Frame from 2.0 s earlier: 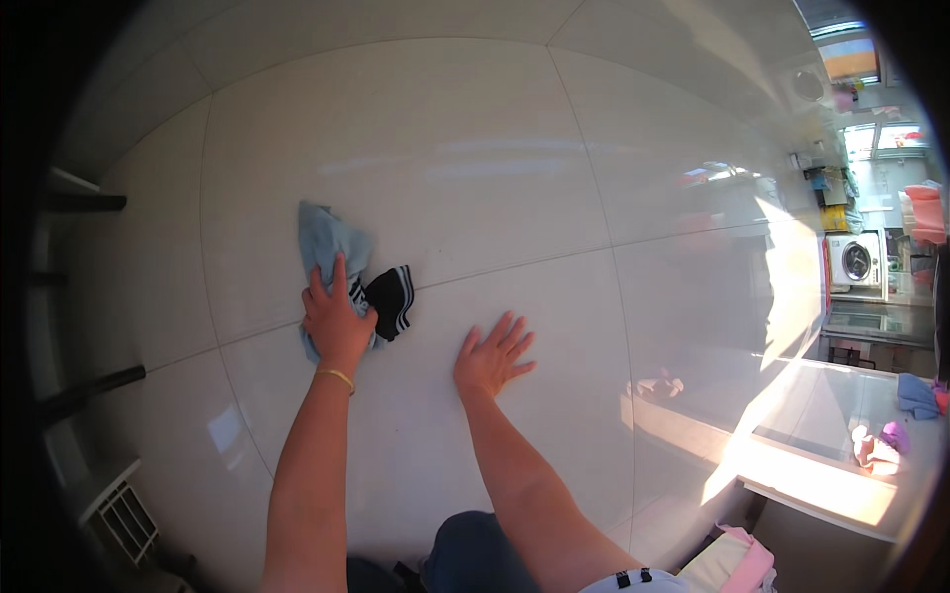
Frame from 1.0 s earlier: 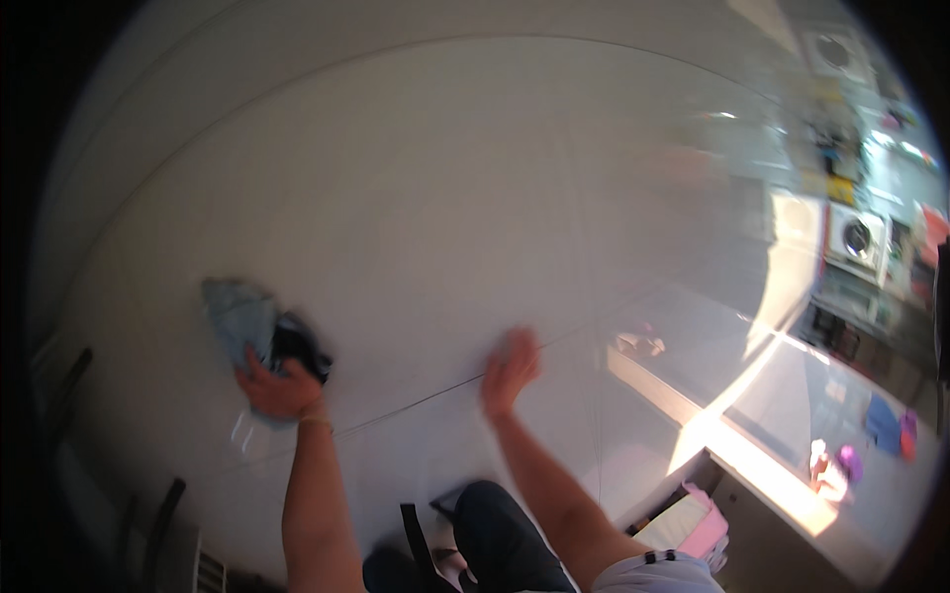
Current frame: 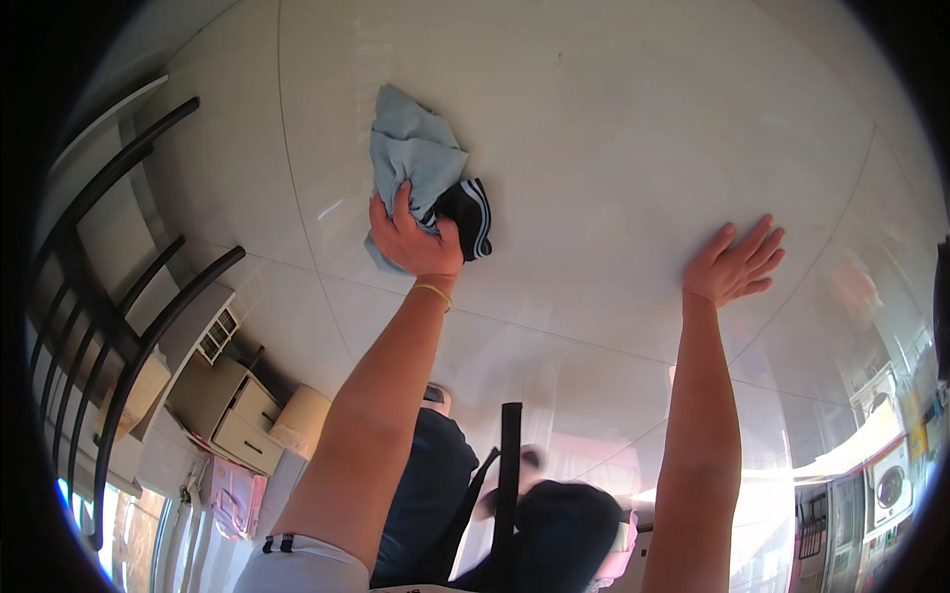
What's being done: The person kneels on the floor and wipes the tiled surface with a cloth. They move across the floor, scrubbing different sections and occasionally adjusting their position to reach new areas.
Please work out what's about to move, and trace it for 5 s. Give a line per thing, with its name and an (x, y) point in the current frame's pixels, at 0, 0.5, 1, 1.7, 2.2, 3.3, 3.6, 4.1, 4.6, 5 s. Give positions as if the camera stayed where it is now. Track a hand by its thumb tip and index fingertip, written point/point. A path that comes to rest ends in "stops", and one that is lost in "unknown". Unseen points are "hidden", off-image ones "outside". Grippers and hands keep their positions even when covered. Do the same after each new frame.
light blue cloth with black striped cuff: (425, 181) (422, 179) (435, 180) (272, 143) outside (558, 236) (550, 290) (598, 59) (483, 36) (527, 280)
left hand: (439, 214)/(405, 185) (443, 215)/(413, 183) (468, 196)/(441, 175) (264, 144)/(231, 158) outside (590, 251)/(617, 236) (565, 320)/(584, 292) (444, 260)/(419, 245) (455, 257)/(432, 240) (449, 267)/(428, 247)
right hand: (730, 223)/(771, 220) (732, 220)/(776, 218) (691, 94)/(740, 81) (636, 84)/(693, 66) unknown

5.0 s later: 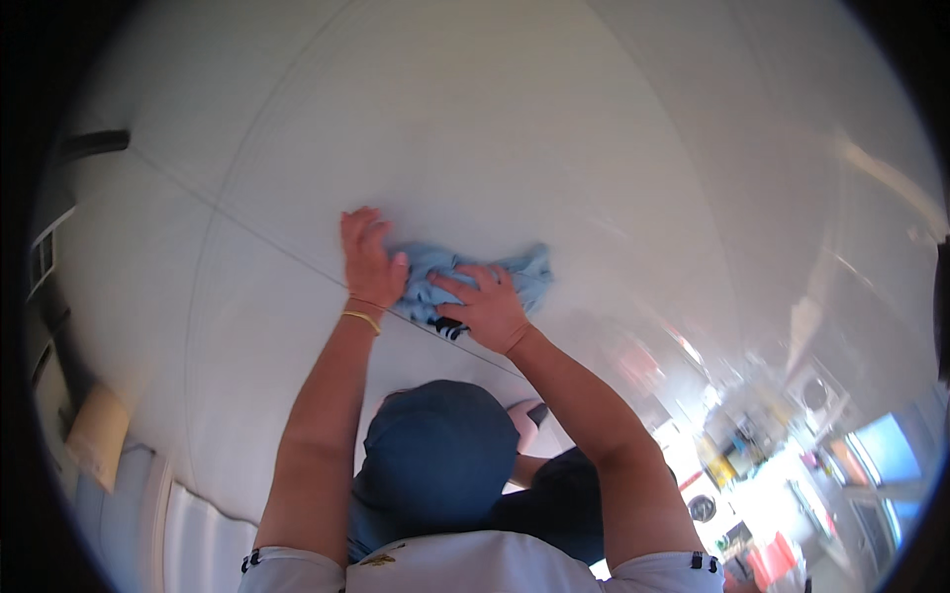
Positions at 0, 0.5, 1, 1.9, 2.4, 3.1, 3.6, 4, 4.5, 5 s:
light blue cloth with black striped cuff: (463, 285) (664, 132) (592, 248) (669, 221) (636, 356) (708, 238) (631, 318) (635, 370) (720, 253) (610, 398)
left hand: (403, 249)/(388, 222) (399, 240)/(386, 211) (425, 249)/(426, 221) (603, 376)/(611, 371) (613, 306)/(624, 298) (479, 350)/(468, 345) (479, 336)/(465, 333) (477, 330)/(463, 326) (477, 337)/(459, 328) (489, 339)/(479, 328)
right hand: (463, 311)/(431, 303) (673, 161)/(676, 114) (598, 262)/(585, 238) (659, 238)/(668, 214) (644, 366)/(650, 346) (701, 253)/(718, 236) (630, 334)/(631, 319) (649, 388)/(654, 367) (714, 260)/(727, 244) (612, 401)/(603, 401)

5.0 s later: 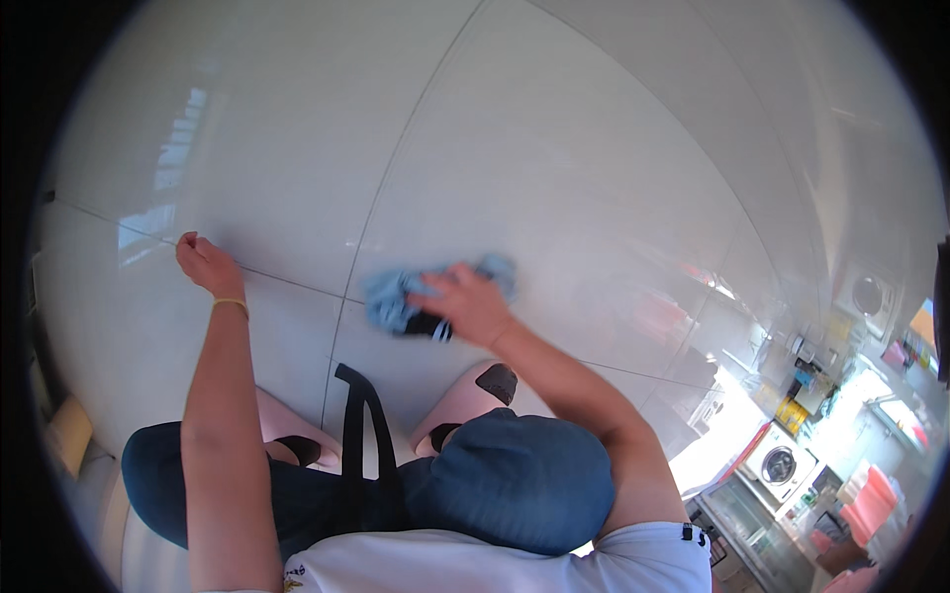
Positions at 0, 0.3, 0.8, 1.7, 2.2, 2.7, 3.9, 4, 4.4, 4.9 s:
light blue cloth with black striped cuff: (430, 296) (518, 201) (602, 77) (479, 333) (637, 182) (627, 110) (693, 156) (687, 146) (685, 146) (580, 295)
left hand: (199, 239)/(196, 233) (350, 275)/(342, 262) (407, 303)/(401, 285) (415, 288)/(410, 269) (413, 282)/(409, 263) (402, 286)/(397, 269) (538, 310)/(538, 294) (541, 312)/(542, 296) (542, 319)/(540, 303) (530, 313)/(529, 295)
right hand: (444, 302)/(412, 301) (554, 240)/(545, 194) (612, 93)/(617, 61) (500, 341)/(480, 322) (650, 213)/(666, 186) (621, 128)/(632, 101) (693, 171)/(707, 147) (693, 159)/(702, 133) (677, 160)/(689, 135) (577, 305)/(571, 292)

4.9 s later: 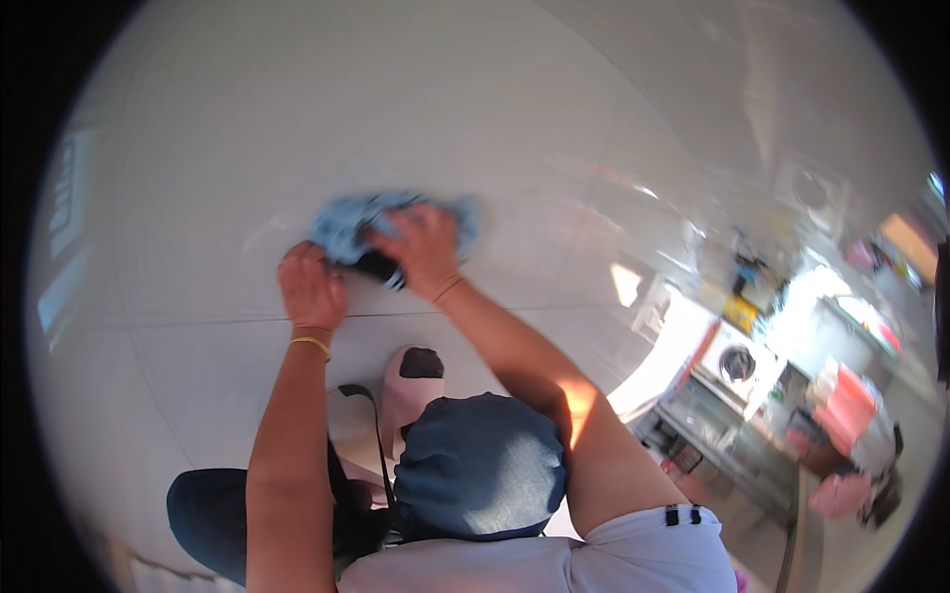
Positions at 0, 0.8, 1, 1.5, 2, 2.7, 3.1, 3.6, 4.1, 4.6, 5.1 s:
light blue cloth with black striped cuff: (383, 234) (525, 165) (578, 71) (524, 117) (516, 277) (607, 85) (570, 156) (549, 302) (634, 204) (634, 143) (545, 286)
left hand: (333, 272)/(321, 251) (323, 261)/(315, 243) (316, 267)/(309, 249) (301, 262)/(293, 246) (343, 264)/(340, 251) (464, 284)/(466, 269) (471, 280)/(471, 264) (467, 259)/(468, 247) (454, 263)/(457, 249) (499, 300)/(497, 288) (502, 294)/(498, 286)
right hand: (385, 248)/(364, 234) (545, 186)/(542, 159) (597, 91)/(595, 63) (528, 141)/(526, 117) (530, 291)/(527, 265) (616, 99)/(621, 74) (577, 176)/(576, 146) (569, 312)/(559, 291) (635, 231)/(653, 206) (630, 155)/(640, 134) (543, 303)/(534, 295)

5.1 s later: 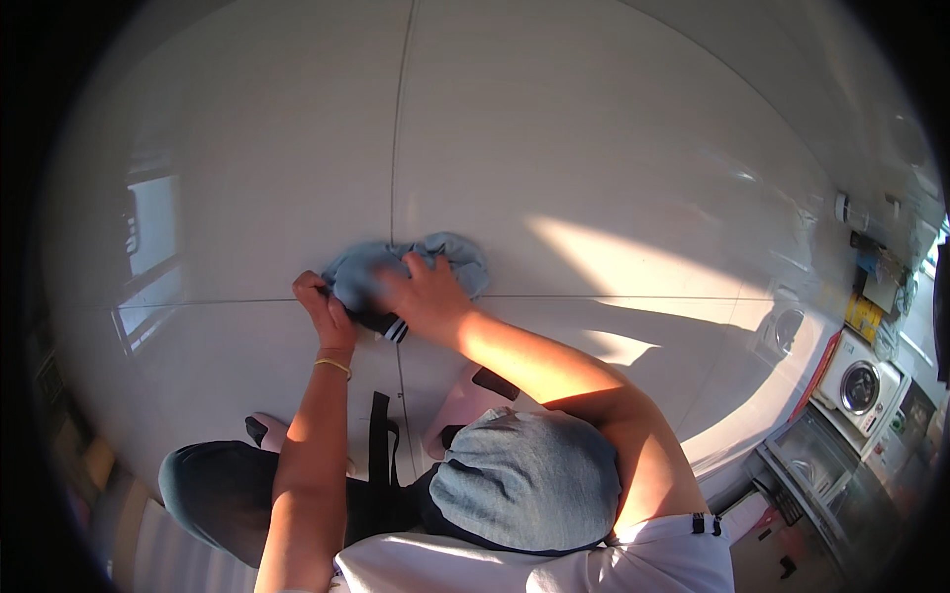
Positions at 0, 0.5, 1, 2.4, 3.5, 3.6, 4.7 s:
light blue cloth with black striped cuff: (398, 279) (682, 182) (699, 136) (709, 298) (422, 278) (443, 266) (500, 103)
left hand: (333, 295)/(322, 284) (403, 247)/(399, 230) (409, 265)/(404, 246) (390, 282)/(385, 268) (308, 277)/(297, 265) (302, 278)/(292, 267) (184, 288)/(184, 285)
right hand: (395, 304)/(375, 293) (679, 205)/(689, 189) (692, 136)/(708, 121) (702, 306)/(713, 298) (446, 300)/(446, 268) (465, 287)/(467, 260) (494, 125)/(511, 90)

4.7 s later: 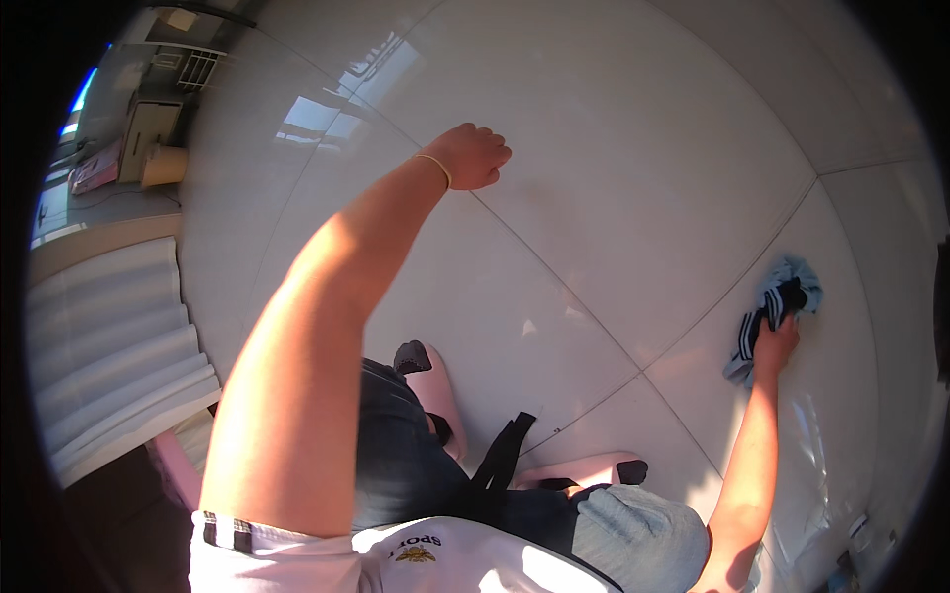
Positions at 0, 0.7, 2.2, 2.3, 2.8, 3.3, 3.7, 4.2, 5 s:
light blue cloth with black striped cuff: (778, 308) (768, 249) (643, 343) (713, 333) (539, 307) (608, 310) (595, 310) (709, 447) (713, 495)
left hand: (490, 173)/(489, 170) (508, 269)/(517, 256) (494, 269)/(503, 256) (499, 263)/(507, 253) (504, 259)/(515, 248) (503, 252)/(516, 239) (500, 251)/(507, 239) (502, 231)/(508, 222) (512, 228)/(519, 225)
right hand: (764, 318)/(789, 307) (752, 273)/(773, 251) (635, 376)/(659, 367) (687, 359)/(712, 350) (535, 349)/(553, 319) (589, 351)/(608, 330) (578, 341)/(595, 314) (698, 470)/(714, 458) (705, 490)/(716, 501)

